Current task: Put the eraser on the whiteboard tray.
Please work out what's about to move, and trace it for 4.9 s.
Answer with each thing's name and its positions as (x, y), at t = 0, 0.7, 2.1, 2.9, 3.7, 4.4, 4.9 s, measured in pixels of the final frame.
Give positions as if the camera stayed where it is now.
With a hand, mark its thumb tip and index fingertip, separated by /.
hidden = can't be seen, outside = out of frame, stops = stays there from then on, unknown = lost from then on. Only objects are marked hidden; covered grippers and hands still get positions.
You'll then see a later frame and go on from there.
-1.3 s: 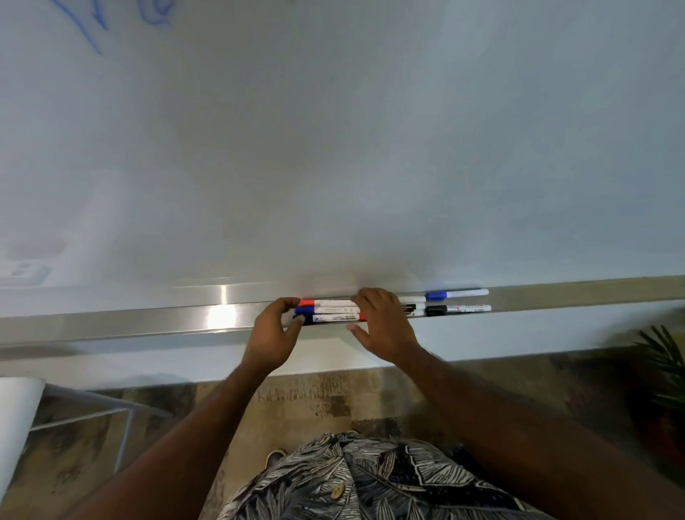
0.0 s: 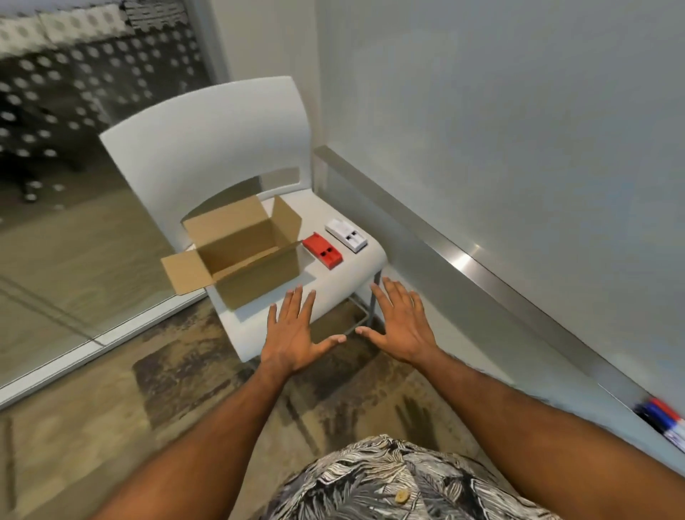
left hand: (344, 332)/(312, 288) (273, 278)/(241, 261) (196, 223)/(202, 237) (240, 253)/(219, 238) (322, 222)/(307, 205) (339, 246)/(324, 236) (342, 245)/(323, 229)
right hand: (357, 324)/(374, 279) (295, 271)/(299, 249) (271, 240)/(280, 221) (273, 244)/(274, 227) (334, 236)/(339, 216) (344, 243)/(340, 224) (354, 243)/(365, 222)

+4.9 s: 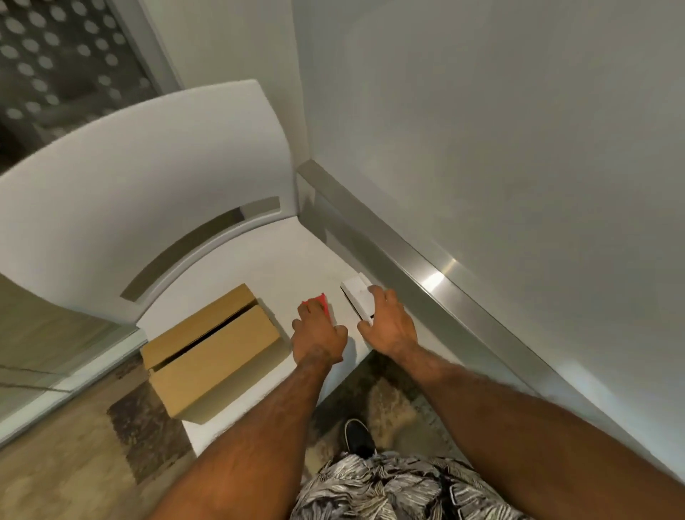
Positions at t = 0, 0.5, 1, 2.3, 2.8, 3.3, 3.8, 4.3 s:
red whiteboard eraser: (321, 313) (403, 401) (532, 495) (673, 483) (630, 450) (620, 442) (623, 447) (628, 457)
white whiteboard eraser: (364, 299) (462, 397) (618, 501) outside stops
left hand: (344, 327)/(317, 302) (414, 407)/(397, 364) (521, 493)/(523, 421) (601, 446)/(641, 431) (575, 425)/(611, 416) (570, 447)/(602, 418) (568, 483)/(611, 429) outside
right hand: (360, 322)/(373, 288) (443, 423)/(476, 388) outside/(649, 503) outside outside outside outside outside

